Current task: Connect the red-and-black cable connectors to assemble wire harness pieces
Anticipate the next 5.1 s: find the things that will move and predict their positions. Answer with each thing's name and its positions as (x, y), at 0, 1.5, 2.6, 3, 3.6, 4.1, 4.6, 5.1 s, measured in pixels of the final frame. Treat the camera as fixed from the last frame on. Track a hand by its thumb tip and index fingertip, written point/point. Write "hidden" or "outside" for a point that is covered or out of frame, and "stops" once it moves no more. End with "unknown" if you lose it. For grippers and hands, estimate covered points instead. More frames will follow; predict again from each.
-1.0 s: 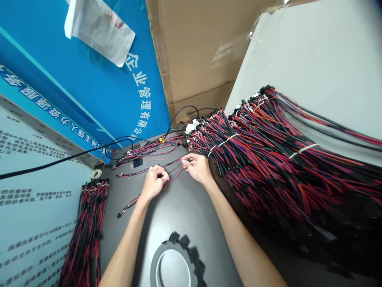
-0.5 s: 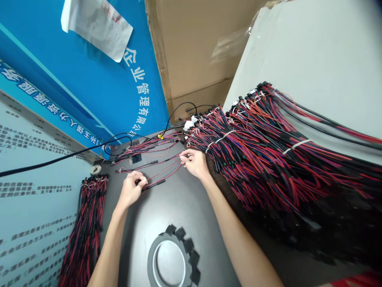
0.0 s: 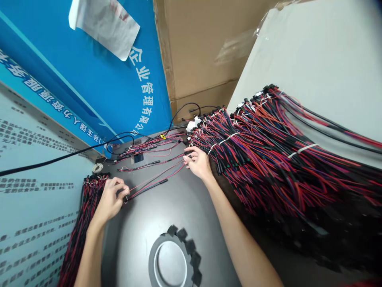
red-and-black wire harness with black connectors: (156, 183) (156, 180) (158, 176) (158, 176) (159, 177) (159, 176) stops
left hand: (128, 189)/(128, 194) (125, 187)/(126, 186) (156, 172)/(157, 175) stops

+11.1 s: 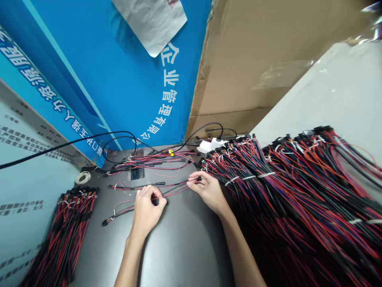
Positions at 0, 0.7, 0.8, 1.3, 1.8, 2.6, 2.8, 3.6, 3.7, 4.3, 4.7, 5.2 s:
red-and-black wire harness with black connectors: (161, 196) (162, 199) (161, 198) (160, 197) (161, 196) (159, 196) (159, 197) (156, 199) (156, 199) (156, 200) (157, 199) (149, 206)
left hand: (160, 198)/(159, 201) (160, 195)/(159, 203) (159, 195)/(159, 204) (158, 198)/(155, 208) (157, 197)/(155, 208) (155, 195)/(155, 207) (154, 195)/(154, 207) (144, 195)/(143, 207) (143, 195)/(142, 207) (141, 195)/(141, 195) (170, 198)/(169, 188) (177, 198)/(179, 203)

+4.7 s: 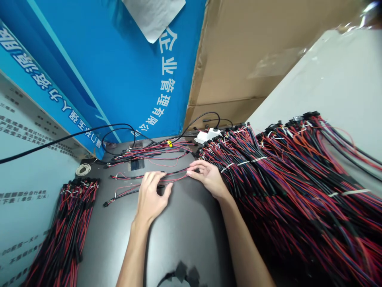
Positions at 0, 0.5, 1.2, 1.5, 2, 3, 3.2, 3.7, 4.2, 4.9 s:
red-and-black wire harness with black connectors: (158, 186) (150, 192) stops
left hand: (170, 184)/(168, 175) (177, 183)/(178, 188) (172, 181)/(174, 184) (172, 181)/(174, 185) (173, 181)/(173, 186) (173, 181)/(174, 187) (173, 181)/(173, 187) (173, 181)/(174, 187) (173, 181)/(174, 186) (174, 180)/(176, 183)

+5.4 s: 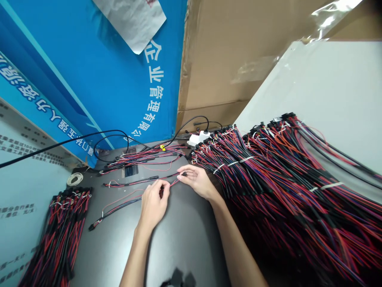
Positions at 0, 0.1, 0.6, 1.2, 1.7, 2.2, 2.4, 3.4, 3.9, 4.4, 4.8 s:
red-and-black wire harness with black connectors: (142, 198) (143, 198) (144, 197) (144, 200) (143, 201) (142, 201) (141, 202) (140, 205) stops
left hand: (168, 186)/(169, 189) (168, 186)/(169, 190) (175, 187)/(175, 184) (179, 180)/(178, 181) (178, 183)/(177, 184) (179, 184)/(179, 187) (179, 185)/(179, 187) (177, 179)/(173, 172) (177, 179)/(173, 173) (176, 180)/(170, 172) (176, 180)/(169, 172)
right hand: (177, 179)/(178, 174) (178, 180)/(178, 174) (178, 180)/(177, 174) (179, 181)/(180, 175) (179, 183)/(179, 179) (179, 184)/(180, 181) (180, 184)/(180, 180) (176, 182)/(175, 172) (178, 178)/(181, 167) stops

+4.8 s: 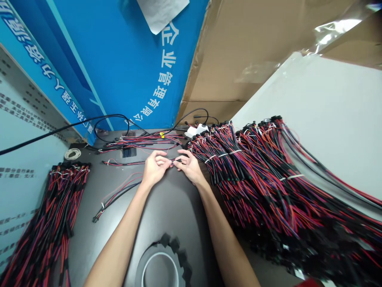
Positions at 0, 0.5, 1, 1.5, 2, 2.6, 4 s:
left hand: (172, 163)/(166, 155) (174, 162)/(166, 156) (173, 161)/(167, 156) (175, 163)/(171, 158) (174, 162)/(172, 160) (172, 165)/(172, 165) (170, 167)/(171, 168)

